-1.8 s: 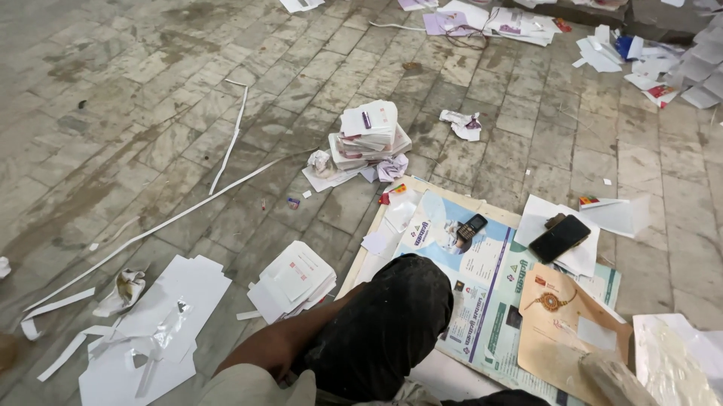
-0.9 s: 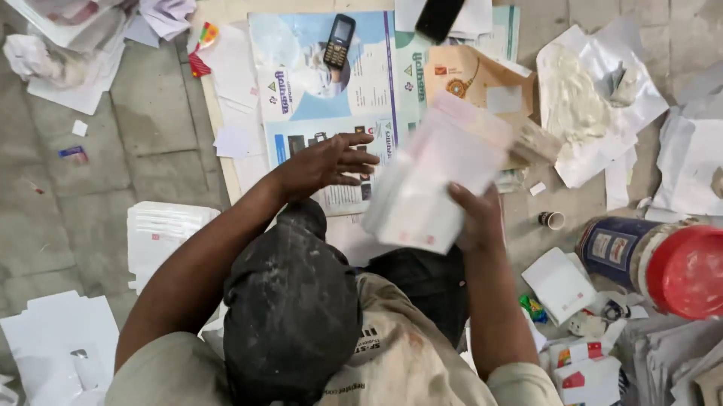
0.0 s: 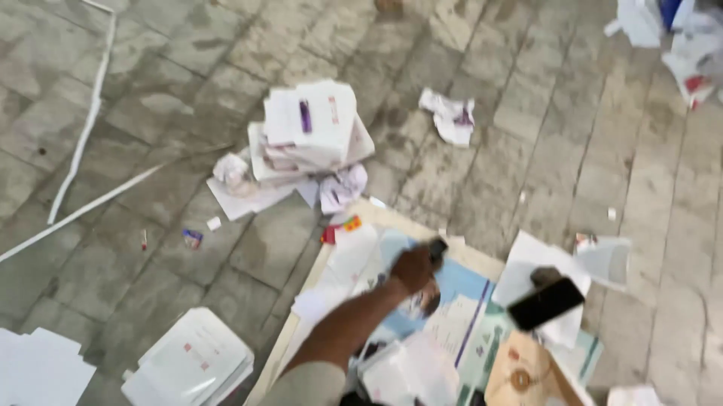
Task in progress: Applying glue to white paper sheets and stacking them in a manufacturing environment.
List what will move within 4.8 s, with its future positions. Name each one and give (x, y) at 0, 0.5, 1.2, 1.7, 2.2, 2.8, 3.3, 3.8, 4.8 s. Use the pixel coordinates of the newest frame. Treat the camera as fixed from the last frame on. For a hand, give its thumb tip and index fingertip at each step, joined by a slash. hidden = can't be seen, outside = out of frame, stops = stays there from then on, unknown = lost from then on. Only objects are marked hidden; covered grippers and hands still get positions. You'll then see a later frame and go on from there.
stack of white envelope blanks: (409, 372) (421, 352) (393, 343) (378, 348) (394, 337) (396, 330) (368, 326) (360, 348) (371, 343)
black keypad phone: (434, 250) (397, 234) stops
left hand: (430, 251)/(431, 237) (388, 357)/(389, 316) (372, 352)/(374, 328) (367, 359)/(371, 313) (365, 363)/(393, 319) (416, 352)/(432, 333) (374, 320)/(368, 305) (363, 320)/(353, 319) (344, 329)/(340, 325)
right hand: (419, 389)/(429, 370) (412, 368)/(431, 344) (398, 347)/(417, 329) (400, 375)/(414, 348) (413, 361)/(421, 359) (408, 373)/(414, 381) (400, 366)/(406, 349) (351, 381)/(354, 359) (366, 374)/(369, 356)

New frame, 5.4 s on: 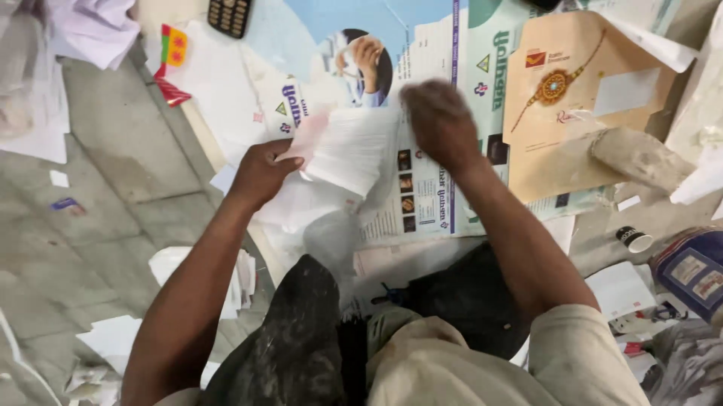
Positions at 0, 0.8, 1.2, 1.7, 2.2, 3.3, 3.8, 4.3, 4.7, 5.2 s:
stack of white envelope blanks: (339, 150) (407, 230) (361, 206) (367, 184) (350, 262) (356, 243) (344, 344) (357, 285) (362, 268) (356, 260)
left hand: (301, 180)/(300, 172) (360, 256)/(366, 227) (342, 218)/(322, 191) (334, 205)/(307, 172) (295, 258)/(318, 232) (312, 293)/(319, 252) (304, 346)/(325, 322) (308, 331)/(320, 300) (308, 313)/(316, 283) (308, 309)/(314, 280)
right hand: (405, 132)/(393, 117) (393, 239)/(418, 190) (371, 224)/(377, 185) (381, 187)/(386, 152) (390, 214)/(373, 196) (432, 214)/(451, 197) (384, 346)/(367, 317) (371, 334)/(354, 316) (362, 329)/(336, 312) (356, 320)/(338, 304)

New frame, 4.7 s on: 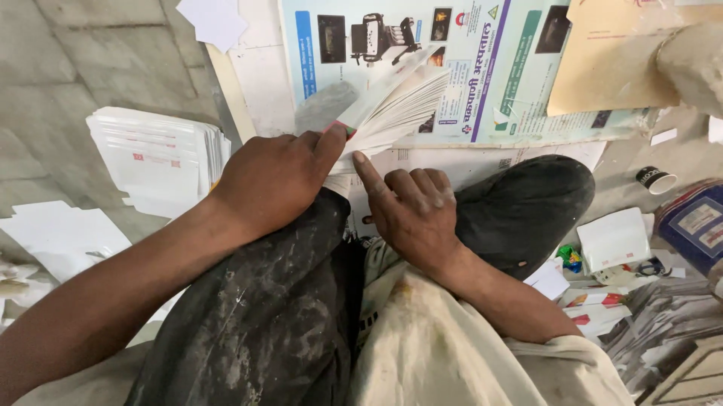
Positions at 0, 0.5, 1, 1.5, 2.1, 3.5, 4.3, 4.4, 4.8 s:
stack of white envelope blanks: (390, 111) (383, 101) (376, 96) (375, 94) (375, 93) (372, 91) (372, 102) (376, 106) (380, 101)
left hand: (317, 163)/(330, 126) (316, 160)/(327, 125) (315, 158)/(323, 123) (313, 158)/(325, 119) (310, 157)/(322, 122) (310, 162)/(323, 125) (318, 171)/(330, 139) (321, 163)/(336, 133) (325, 169)/(344, 131)
right hand: (376, 191)/(356, 155) (370, 181)/(357, 149) (374, 179)/(354, 146) (365, 176)/(353, 146) (393, 135)/(385, 115) (396, 119)/(366, 113) (396, 138)/(379, 115) (400, 137)/(384, 113) (394, 145)/(383, 102)

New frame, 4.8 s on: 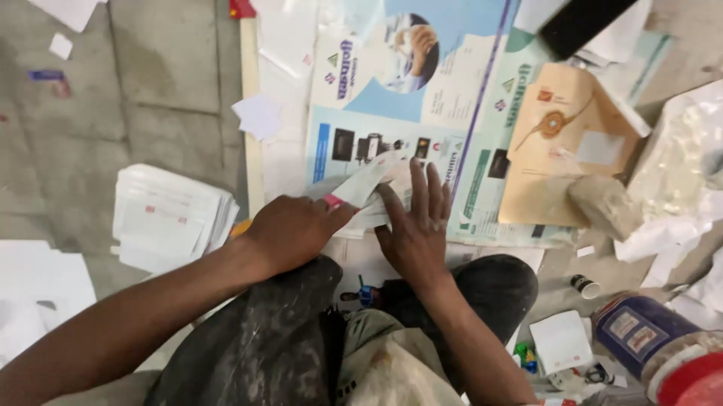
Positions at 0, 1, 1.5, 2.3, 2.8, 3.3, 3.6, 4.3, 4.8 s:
stack of white envelope blanks: (367, 192) (340, 172) (374, 159) (370, 181) (379, 194) (384, 193) (349, 202) (393, 165) (387, 157)
left hand: (318, 237)/(337, 210) (310, 213)/(290, 159) (353, 173)/(341, 124) (340, 172)/(338, 154) (346, 190)/(363, 173) (361, 172)/(344, 126) (340, 168)/(329, 129) (364, 183)/(357, 120) (373, 157)/(364, 123)
right hand: (374, 225)/(370, 192) (389, 200)/(393, 175) (381, 184)/(403, 141) (365, 189)/(391, 142) (394, 223)/(424, 174) (409, 205)/(410, 184) (395, 182)/(394, 161) (398, 187)/(422, 146) (410, 164)/(423, 140)

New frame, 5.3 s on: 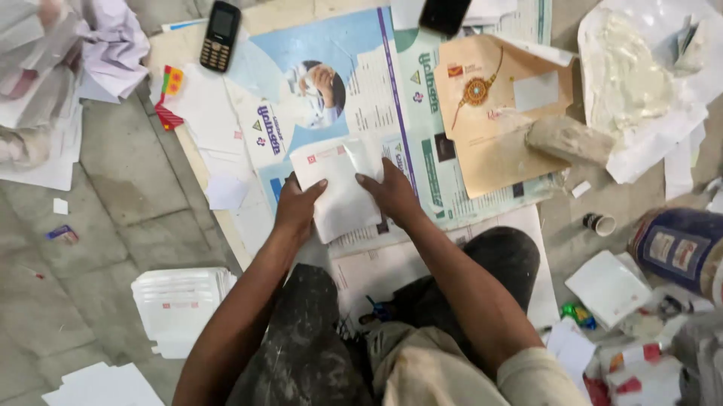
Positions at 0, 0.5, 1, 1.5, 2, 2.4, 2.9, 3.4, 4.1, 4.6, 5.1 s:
stack of white envelope blanks: (339, 186) (367, 191) (440, 161) (431, 156) (425, 152) (443, 149) (438, 148) (444, 146) (429, 144) (431, 159) (423, 160)
left hand: (326, 177)/(318, 164) (339, 199)/(342, 187) (437, 174)/(438, 126) (441, 170)/(441, 121) (434, 171)/(443, 133) (427, 173)/(439, 131) (393, 151)/(381, 111) (398, 158)/(389, 146) (374, 158)/(365, 160) (384, 166)/(370, 157) (370, 158)/(368, 158)
right hand: (357, 172)/(373, 157) (394, 195)/(394, 179) (445, 159)/(453, 139) (449, 153)/(459, 144) (453, 152)/(457, 155) (462, 170)/(468, 163) (435, 200)/(430, 172) (432, 203)/(427, 184) (424, 203)/(422, 179) (414, 217)/(415, 191) (409, 215)/(409, 187)

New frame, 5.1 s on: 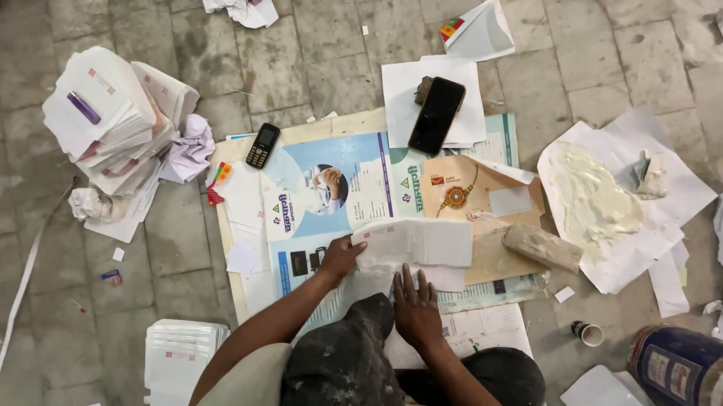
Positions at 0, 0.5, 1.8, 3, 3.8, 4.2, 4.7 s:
stack of white envelope blanks: (412, 250) (415, 242) (421, 239) (419, 239) (417, 239) (414, 233) (411, 240)
beige glue applicator block: (542, 247) (542, 247) (582, 251) (531, 240) (499, 234) (489, 229) (459, 225)
left hand: (366, 244)/(367, 244) (363, 252)/(355, 243) (425, 265)/(435, 239) (423, 264)/(416, 216) (425, 261)/(404, 211) (422, 255)/(396, 205) (418, 260)/(393, 211)
right hand: (396, 299)/(398, 273) (457, 280)/(465, 259) (573, 250)/(584, 228) (533, 245)/(532, 224) (488, 243)/(489, 220) (478, 234)/(475, 210) (461, 232)/(459, 207)

